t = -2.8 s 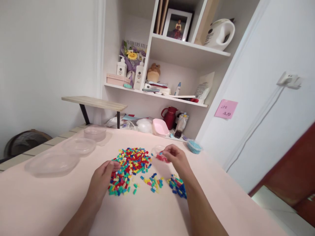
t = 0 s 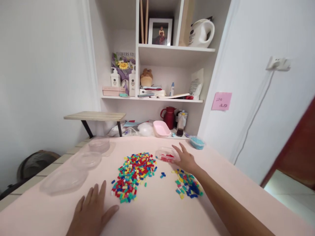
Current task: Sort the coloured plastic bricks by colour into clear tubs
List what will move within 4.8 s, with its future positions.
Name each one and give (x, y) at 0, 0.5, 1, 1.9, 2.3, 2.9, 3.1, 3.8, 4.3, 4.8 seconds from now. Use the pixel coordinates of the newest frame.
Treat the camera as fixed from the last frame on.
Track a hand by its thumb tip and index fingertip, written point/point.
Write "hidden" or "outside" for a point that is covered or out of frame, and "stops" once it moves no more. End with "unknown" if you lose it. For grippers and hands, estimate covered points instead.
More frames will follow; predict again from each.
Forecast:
large pile of mixed-colour bricks: (134, 173) (137, 171) (141, 164) (137, 167) stops
left hand: (112, 207)/(103, 186) (134, 201)/(124, 176) (142, 173)/(135, 162) (119, 163)/(123, 165) (121, 165)/(126, 166) stops
right hand: (173, 160)/(172, 147) (183, 187)/(177, 187) (187, 183)/(181, 182) (159, 176)/(149, 172) (162, 177)/(156, 181) (163, 174)/(154, 171) (163, 173)/(155, 171) (162, 173)/(156, 173) stops

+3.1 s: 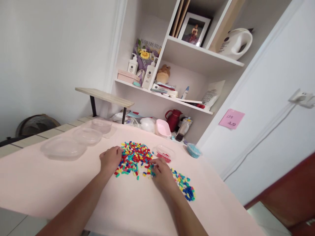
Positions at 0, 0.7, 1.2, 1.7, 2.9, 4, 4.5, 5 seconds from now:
red brick: hidden hidden hidden (150, 165) (159, 155) hidden hidden hidden
red brick: hidden hidden hidden hidden hidden (147, 164) (155, 160) (171, 152)
right hand: (157, 168)/(150, 164) (155, 168)/(150, 166) (154, 167)/(150, 164) (153, 167)/(149, 166) (162, 157)/(159, 156) (149, 167)/(146, 167) (158, 158)/(156, 160) (173, 150)/(171, 149)

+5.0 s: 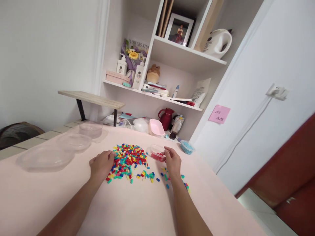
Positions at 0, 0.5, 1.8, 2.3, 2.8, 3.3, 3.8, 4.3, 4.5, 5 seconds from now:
red brick: hidden hidden (141, 166) (164, 149) hidden hidden hidden hidden hidden hidden
right hand: (166, 150)/(164, 148) (150, 165)/(147, 166) (145, 168)/(141, 168) (165, 150)/(163, 150) (147, 165)/(146, 165) (146, 177)/(144, 175) (145, 175)/(144, 174) (166, 151)/(165, 146) (153, 157)/(149, 158) (129, 189)/(131, 177)

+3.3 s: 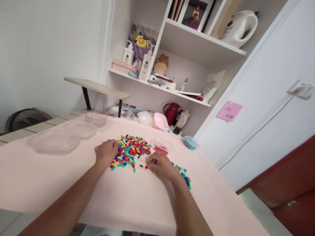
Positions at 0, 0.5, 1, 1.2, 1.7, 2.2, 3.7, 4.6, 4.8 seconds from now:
right hand: (148, 167)/(147, 165) (148, 166)/(146, 164) (170, 143)/(169, 139) (156, 149)/(153, 149) (131, 177)/(134, 165) (143, 168)/(141, 168) (142, 158)/(137, 154) (139, 163)/(138, 158) (134, 170)/(134, 156)

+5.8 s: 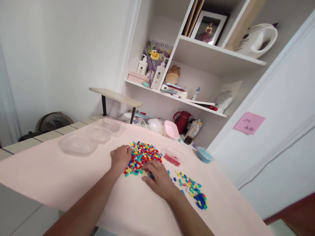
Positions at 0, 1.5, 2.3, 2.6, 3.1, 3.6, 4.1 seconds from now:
right hand: (144, 180)/(142, 171) (154, 176)/(148, 170) (162, 169)/(158, 167) (146, 169)/(134, 164) (157, 164)/(148, 165) (152, 168)/(142, 162) (159, 166)/(154, 164)

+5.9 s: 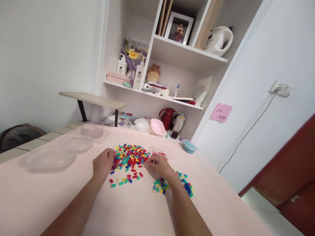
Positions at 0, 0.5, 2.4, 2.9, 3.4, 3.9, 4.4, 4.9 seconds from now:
red brick: hidden (141, 168) (173, 143) hidden hidden hidden hidden hidden
right hand: (148, 164)/(147, 166) (143, 169)/(142, 169) (173, 145)/(173, 142) (164, 148)/(160, 147) (115, 196)/(108, 176) (115, 199)/(108, 185) (146, 158)/(142, 160) (144, 172)/(140, 172)

